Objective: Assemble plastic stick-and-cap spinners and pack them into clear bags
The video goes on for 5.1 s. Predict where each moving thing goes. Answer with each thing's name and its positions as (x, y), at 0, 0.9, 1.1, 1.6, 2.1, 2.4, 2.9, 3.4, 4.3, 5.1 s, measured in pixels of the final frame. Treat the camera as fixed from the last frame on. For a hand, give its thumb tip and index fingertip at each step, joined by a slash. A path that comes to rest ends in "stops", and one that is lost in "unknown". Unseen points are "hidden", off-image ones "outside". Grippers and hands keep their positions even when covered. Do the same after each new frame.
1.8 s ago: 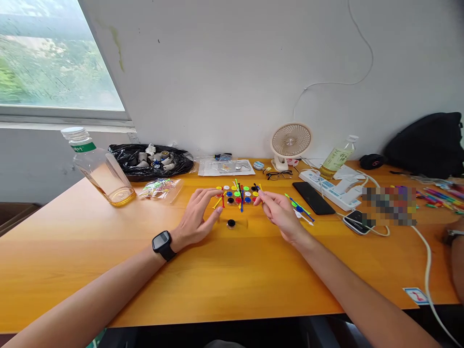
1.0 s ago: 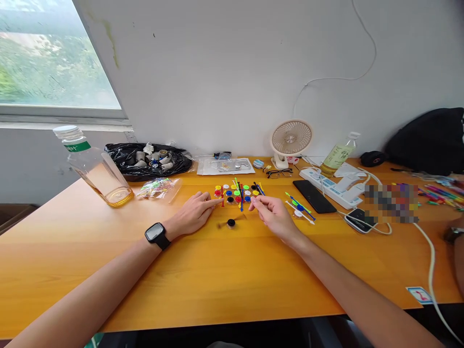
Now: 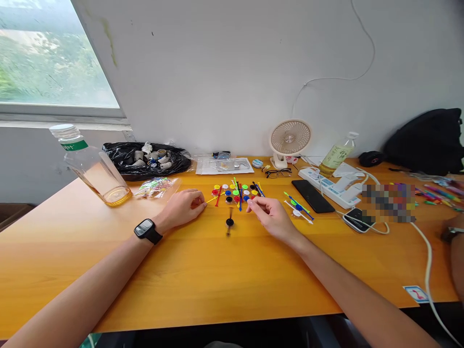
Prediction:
yellow plastic arrow stick: (211, 200) (210, 206) (210, 206) (206, 208) (206, 201) (203, 192) (204, 183) (207, 184) stops
left hand: (205, 204)/(203, 205) (205, 208)/(198, 211) (211, 207)/(214, 205) (203, 211)/(205, 212) (202, 204)/(202, 207) (200, 193)/(206, 190) (201, 189)/(205, 187) (201, 191)/(208, 191) (202, 192)/(209, 189) (198, 190)/(207, 190)
right hand: (247, 201)/(249, 214) (244, 206)/(246, 218) (243, 207)/(246, 219) (243, 209)/(246, 221) (242, 210)/(246, 223) (242, 212)/(245, 224) (241, 214)/(244, 226) (239, 218)/(249, 230) (237, 221)/(242, 231) (236, 228)/(230, 224)

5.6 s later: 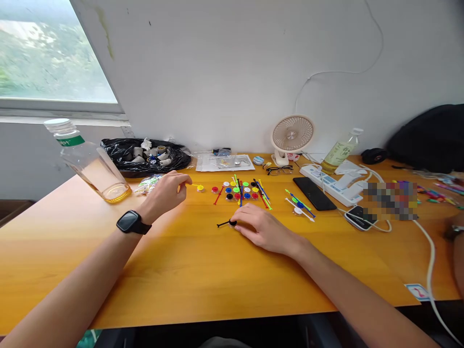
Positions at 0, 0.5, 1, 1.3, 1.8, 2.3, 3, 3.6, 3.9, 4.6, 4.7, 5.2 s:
black stick-and-cap spinner: (233, 222) (273, 227) (293, 213) stops
yellow plastic arrow stick: (194, 186) (195, 201) (226, 217) (226, 210) (236, 212) (236, 214) (228, 217) stops
yellow round cap: (200, 188) (203, 205) (236, 218) (237, 219) (237, 219) (237, 219) (230, 219) stops
left hand: (183, 185)/(192, 186) (180, 196)/(185, 200) (212, 215)/(217, 218) (214, 210)/(216, 212) (229, 216)/(232, 214) (226, 217)/(232, 215) (219, 221)/(228, 216) (221, 220)/(230, 217) (221, 223)/(236, 222) (219, 216)/(225, 192) (211, 203)/(214, 182) (214, 204)/(225, 190)
right hand: (238, 227)/(230, 226) (275, 230)/(278, 228) (295, 211)/(300, 210) (255, 212)/(254, 209) (243, 212)/(245, 211) (244, 214)/(246, 213) (236, 217)/(238, 217) (236, 217)/(240, 217) (236, 219)/(240, 219) (248, 201)/(243, 214) (258, 192)/(250, 210) (254, 193)/(248, 211)

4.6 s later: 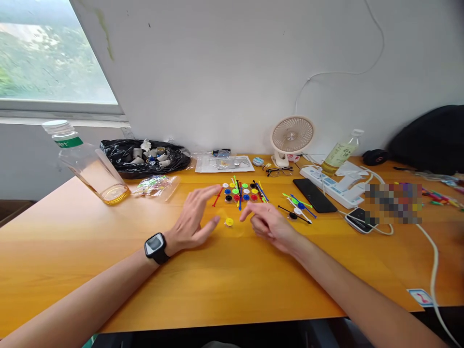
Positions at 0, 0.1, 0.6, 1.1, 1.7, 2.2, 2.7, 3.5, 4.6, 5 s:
red plastic arrow stick: (218, 197) (218, 197) (217, 194) (211, 194) (214, 195) (211, 194) (207, 194) (206, 198) (229, 218) (231, 221)
red round cap: (213, 191) (213, 191) hidden hidden hidden (201, 203) (197, 199) (196, 203) (218, 225) (229, 226)
left hand: (217, 218)/(223, 195) (209, 206)/(212, 184) (212, 206)/(224, 192) (209, 203)/(215, 197) (211, 205)/(219, 193) (210, 203)/(214, 200) (206, 198)/(206, 200) (203, 203)/(205, 200) (219, 229)/(229, 219) (228, 231)/(234, 224)
right hand: (246, 204)/(241, 217) (256, 195)/(248, 213) (252, 195)/(247, 213) (253, 193)/(249, 211) (250, 196)/(247, 213) (248, 198)/(245, 215) (248, 199)/(245, 215) (232, 248)/(222, 213) (249, 218)/(243, 213) (243, 219)/(241, 223)

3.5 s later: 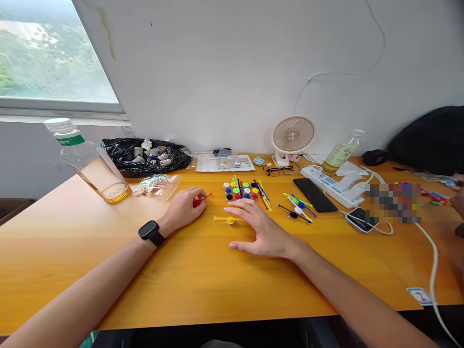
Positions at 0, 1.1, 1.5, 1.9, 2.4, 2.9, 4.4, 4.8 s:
red plastic arrow stick: (207, 197) (230, 217) (232, 220) stops
red round cap: (197, 202) (220, 224) (230, 224) stops
left hand: (203, 202)/(206, 199) (220, 228)/(230, 217) (229, 230)/(235, 223) (230, 230)/(234, 216) (231, 227)/(235, 226) (231, 227)/(236, 226) (230, 231)/(233, 230) (229, 235)/(234, 227)
right hand: (233, 247)/(223, 212) (250, 217)/(244, 212) (243, 218)/(242, 221) (242, 219)/(241, 221) (235, 221)/(236, 224) (236, 221)/(238, 223) (236, 221)/(236, 224) (244, 206)/(242, 202)

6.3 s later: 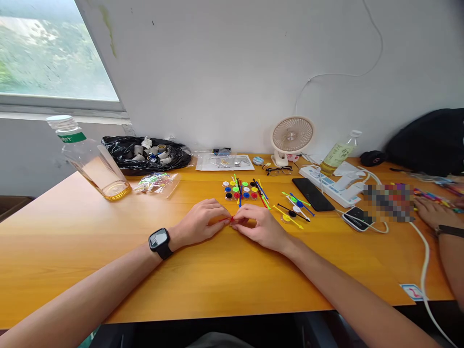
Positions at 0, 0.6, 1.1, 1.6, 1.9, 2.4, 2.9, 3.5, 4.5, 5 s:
yellow plastic arrow stick: (287, 217) (287, 217) (287, 217) (287, 217) (287, 217) (287, 217) (287, 217) (287, 217) (268, 242) (211, 274)
yellow round cap: (286, 217) (286, 217) (286, 217) (286, 217) (286, 217) (286, 217) (286, 217) (286, 217) (272, 245) (216, 273)
green stick-and-cap spinner: (294, 200) (294, 200) (294, 200) (294, 200) (294, 200) (294, 200) (294, 200) (293, 201) (279, 231) (223, 252)
blue stick-and-cap spinner: (300, 204) (300, 204) (300, 204) (300, 204) (300, 204) (300, 204) (300, 204) hidden (286, 235) (226, 259)
left hand: (229, 221)/(232, 222) (230, 221)/(234, 218) (231, 221)/(234, 219) (230, 222)/(231, 218) (230, 222)/(231, 218) (232, 222)/(228, 213) (220, 200)/(220, 203) (218, 198)/(219, 199) (219, 199)/(220, 203) (219, 198)/(224, 201)
right hand: (235, 224)/(233, 225) (235, 219)/(230, 217) (233, 218)/(231, 216) (234, 217)/(234, 219) (233, 218)/(233, 220) (238, 208)/(235, 207) (250, 193)/(247, 207) (277, 204)/(283, 185) (280, 249)/(264, 236) (228, 269)/(211, 258)

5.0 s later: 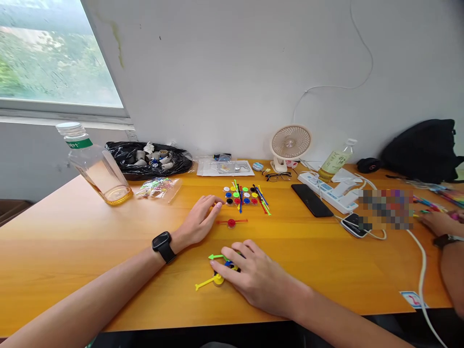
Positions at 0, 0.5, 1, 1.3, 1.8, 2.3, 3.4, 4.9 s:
black stick-and-cap spinner: hidden (226, 244) (228, 217) (233, 214) (230, 212) (233, 215) (231, 219) (230, 218)
yellow plastic arrow stick: (213, 279) (203, 256) (214, 224) (218, 220) (217, 220) (218, 220) (215, 222) (219, 219)
yellow round cap: (218, 279) (204, 259) (215, 223) (217, 220) (216, 220) (217, 220) (217, 224) (219, 220)
red plastic arrow stick: (232, 221) (232, 221) hidden hidden hidden (230, 205) (233, 213) (234, 212)
red round cap: (231, 223) (232, 222) (233, 220) (233, 219) (233, 217) (232, 215) stops
white stick-and-cap spinner: hidden (239, 248) (242, 230) (237, 224) (237, 225) (241, 223) (242, 225) (247, 227)
green stick-and-cap spinner: (224, 257) (216, 239) (222, 218) (225, 217) (223, 215) (224, 216) (215, 215) (217, 211)
blue stick-and-cap spinner: (228, 264) (232, 240) (233, 219) (231, 212) (231, 213) (233, 216) (235, 220) (240, 221)
left hand: (221, 203)/(225, 207) (219, 250)/(231, 204) (224, 228)/(231, 213) (229, 226)/(233, 215) (228, 229)/(230, 212) (228, 228)/(231, 214) (230, 202)/(228, 198) (226, 155)/(215, 143)
right hand: (230, 275)/(212, 263) (222, 262)/(214, 223) (231, 233)/(225, 220) (230, 228)/(226, 219) (228, 233)/(226, 218) (230, 229)/(228, 218) (230, 228)/(229, 219) (249, 169)/(257, 155)

